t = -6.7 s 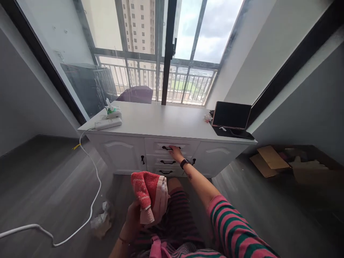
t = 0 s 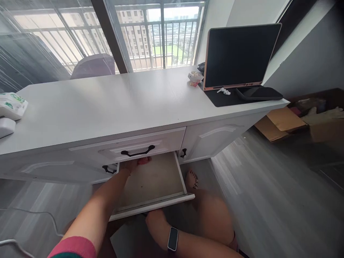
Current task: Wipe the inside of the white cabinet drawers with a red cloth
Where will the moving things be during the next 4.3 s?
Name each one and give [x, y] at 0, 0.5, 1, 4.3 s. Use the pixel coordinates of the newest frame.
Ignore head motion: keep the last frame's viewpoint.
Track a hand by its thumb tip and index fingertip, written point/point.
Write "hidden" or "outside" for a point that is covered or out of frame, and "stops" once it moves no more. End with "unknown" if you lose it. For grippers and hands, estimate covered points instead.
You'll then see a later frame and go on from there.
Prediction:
red patterned cloth: hidden [138, 171] [141, 197] hidden
right hand: [152, 220]/[150, 221] [150, 219]/[148, 222] [154, 219]/[153, 218] [182, 188]/[180, 184]

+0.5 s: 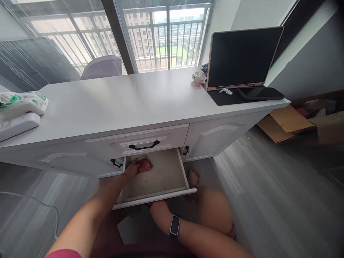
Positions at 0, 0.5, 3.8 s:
red patterned cloth: [143, 166] [145, 189] hidden
left hand: [141, 171]/[143, 166] [142, 195]/[140, 195] unknown
right hand: [153, 209]/[151, 212] [157, 209]/[156, 209] [184, 181]/[182, 178]

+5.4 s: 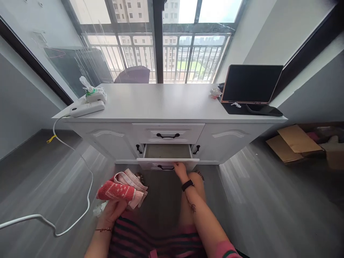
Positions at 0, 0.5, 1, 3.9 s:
red patterned cloth: [124, 191] [125, 191] [131, 184] [137, 192]
white drawer with black handle: [167, 161] [167, 156] [167, 150] [167, 150]
left hand: [122, 194]/[120, 188] [126, 196]/[123, 186] [131, 189]/[130, 180] [141, 199]/[140, 186]

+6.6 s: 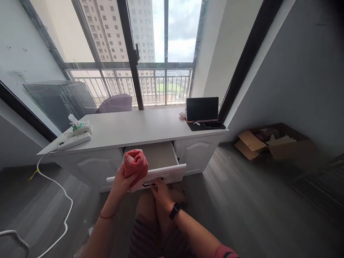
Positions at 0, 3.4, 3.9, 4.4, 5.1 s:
red patterned cloth: hidden hidden [136, 163] [115, 215] [165, 176]
white drawer with black handle: [152, 173] [152, 179] stops
right hand: [152, 185]/[150, 185] [155, 192]/[152, 190] [175, 186]/[171, 184] [185, 170]/[182, 169] [185, 170]/[183, 172]

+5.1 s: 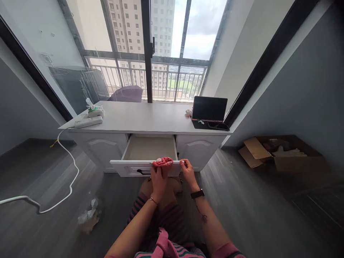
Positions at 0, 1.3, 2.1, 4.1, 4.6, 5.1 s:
red patterned cloth: [163, 164] [115, 172] [163, 170] hidden hidden [119, 231]
white drawer with black handle: [149, 163] [149, 164] [149, 163] [150, 144] stops
left hand: [165, 171]/[161, 162] [114, 175]/[111, 172] [163, 173]/[166, 170] unknown
right hand: [181, 161]/[180, 163] [183, 161]/[180, 163] [184, 160]/[180, 163] [153, 146]/[153, 145] [152, 179]/[152, 172] [159, 200]/[157, 199]

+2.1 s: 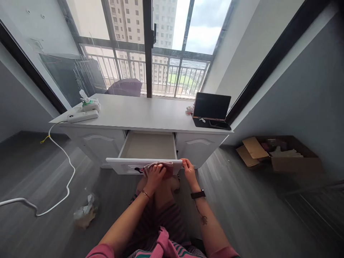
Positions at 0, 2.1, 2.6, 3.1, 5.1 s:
red patterned cloth: [161, 169] hidden hidden [115, 233] [113, 195]
white drawer with black handle: [147, 162] [149, 141] stops
right hand: [184, 160]/[180, 162] [151, 143]/[152, 142] [150, 177]/[150, 170] [156, 200]/[155, 198] [152, 174]/[151, 169]

